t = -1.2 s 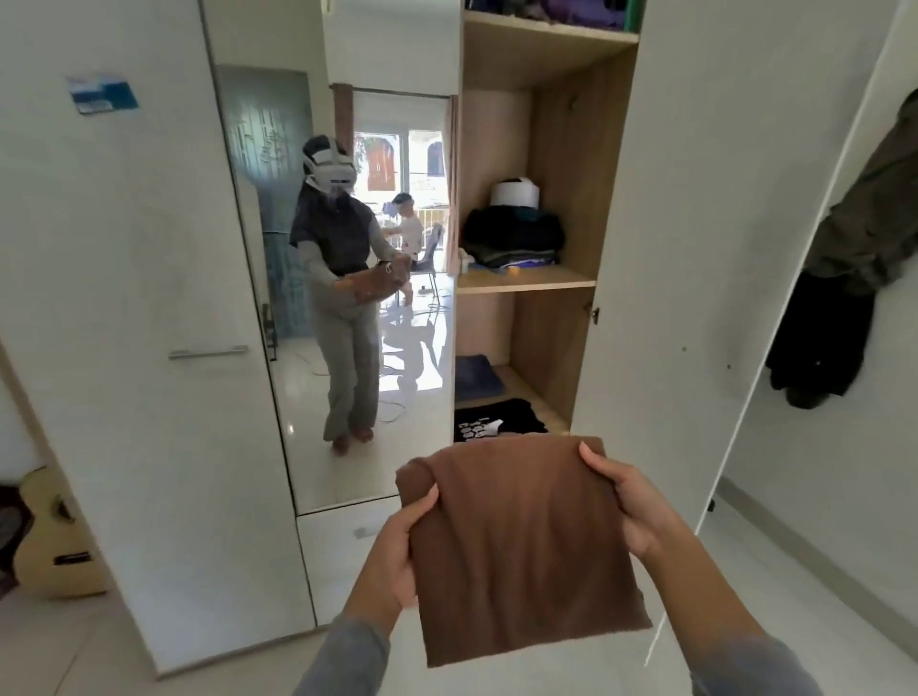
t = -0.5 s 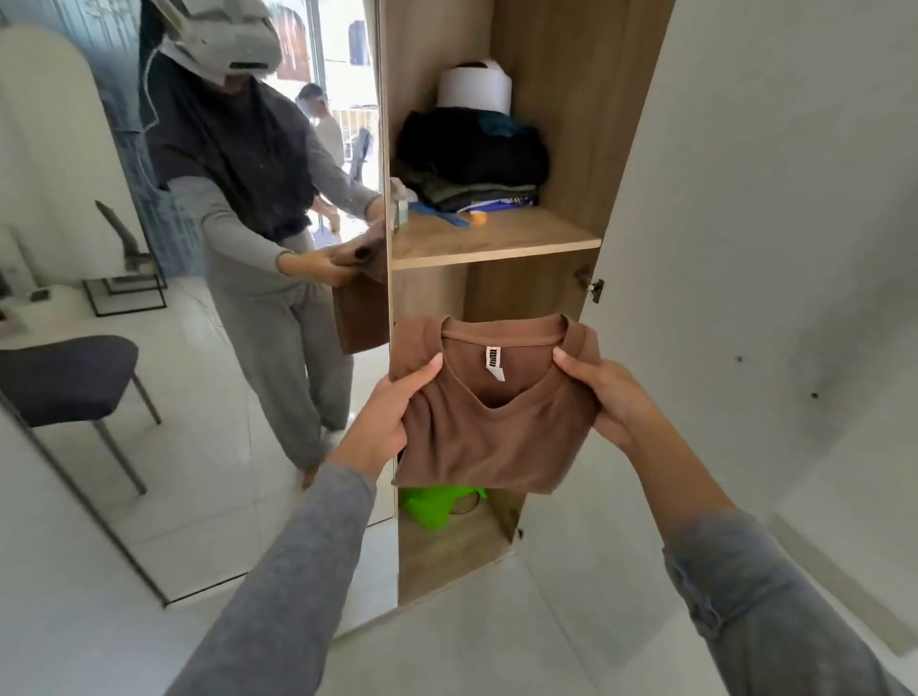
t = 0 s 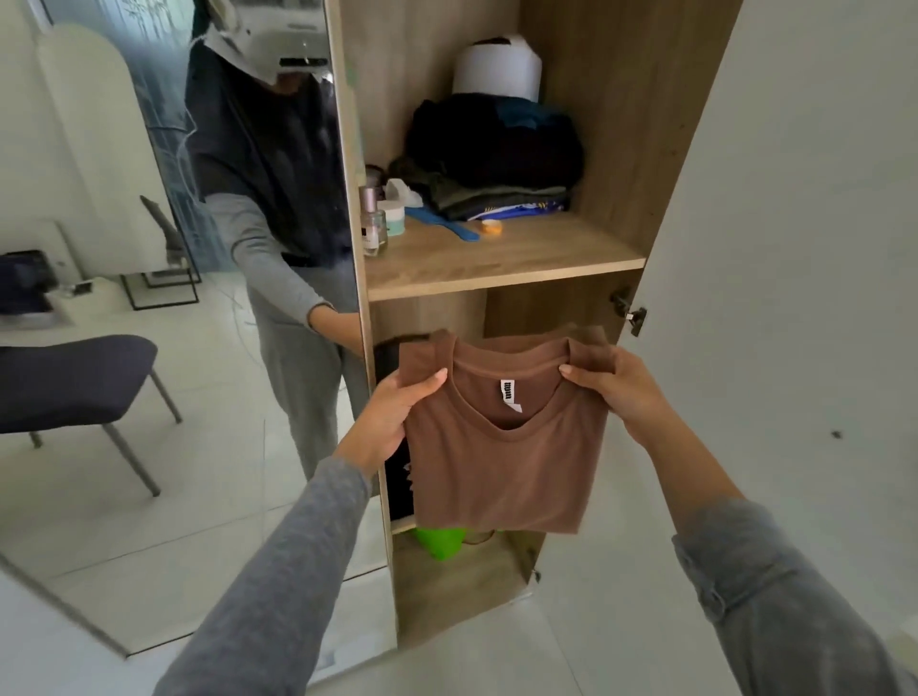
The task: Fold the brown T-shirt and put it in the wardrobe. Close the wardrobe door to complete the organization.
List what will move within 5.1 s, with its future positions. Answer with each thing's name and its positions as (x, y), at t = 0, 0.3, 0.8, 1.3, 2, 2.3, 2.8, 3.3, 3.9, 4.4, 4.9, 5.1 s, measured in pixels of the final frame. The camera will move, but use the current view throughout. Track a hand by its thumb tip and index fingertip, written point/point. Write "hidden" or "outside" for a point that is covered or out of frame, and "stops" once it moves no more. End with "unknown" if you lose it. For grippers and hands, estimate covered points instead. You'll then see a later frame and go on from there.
brown T-shirt: (505, 438) (523, 404) (454, 409) (458, 448) (456, 447) (453, 452) (451, 453) (475, 452) stops
white wardrobe door: (789, 316) (789, 316) (789, 316) (789, 316) (789, 316) (789, 316) (789, 316) (789, 316) (789, 316) (789, 316) outside outside
left hand: (446, 375)/(449, 367) (470, 369)/(463, 365) (427, 344)/(421, 346) (414, 472)/(386, 474) (411, 442)/(401, 428) (433, 446)/(409, 438) (422, 462)/(389, 452) (439, 487)/(417, 475) (496, 412)/(471, 391) (658, 430)/(615, 385) outside outside
right hand: (557, 366)/(564, 345) (560, 358)/(561, 340) (487, 378)/(488, 366) (508, 463)/(513, 468) (501, 434)/(509, 415) (463, 448)/(465, 428) (478, 455)/(485, 432) (488, 472)/(488, 456) (546, 409)/(539, 393) (778, 416)/(770, 367) outside outside

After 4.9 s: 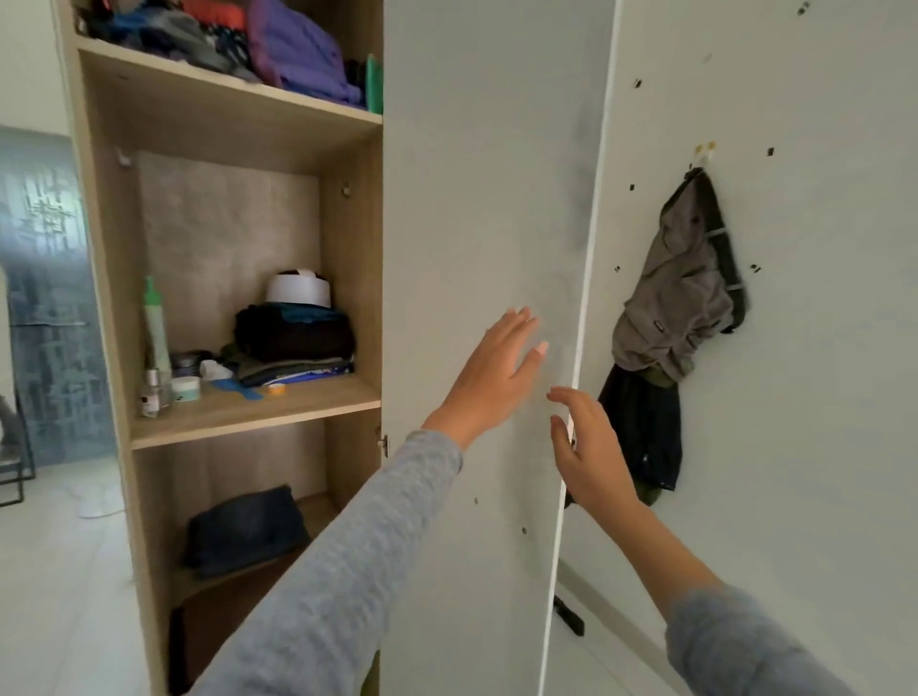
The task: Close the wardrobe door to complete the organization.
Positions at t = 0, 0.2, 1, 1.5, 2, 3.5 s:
white wardrobe door: (485, 309) (464, 316) (401, 377) (312, 338) (306, 323) (324, 341)
left hand: (540, 344)/(536, 315) (619, 320)/(621, 297) (522, 308)/(544, 255) (298, 304)/(304, 244) (158, 303)/(162, 247) (136, 321)/(104, 284)
right hand: (554, 417)/(546, 392) (620, 402)/(615, 380) (502, 418)/(497, 380) (290, 444)/(318, 387) (211, 346)/(225, 307) (194, 320)/(215, 286)

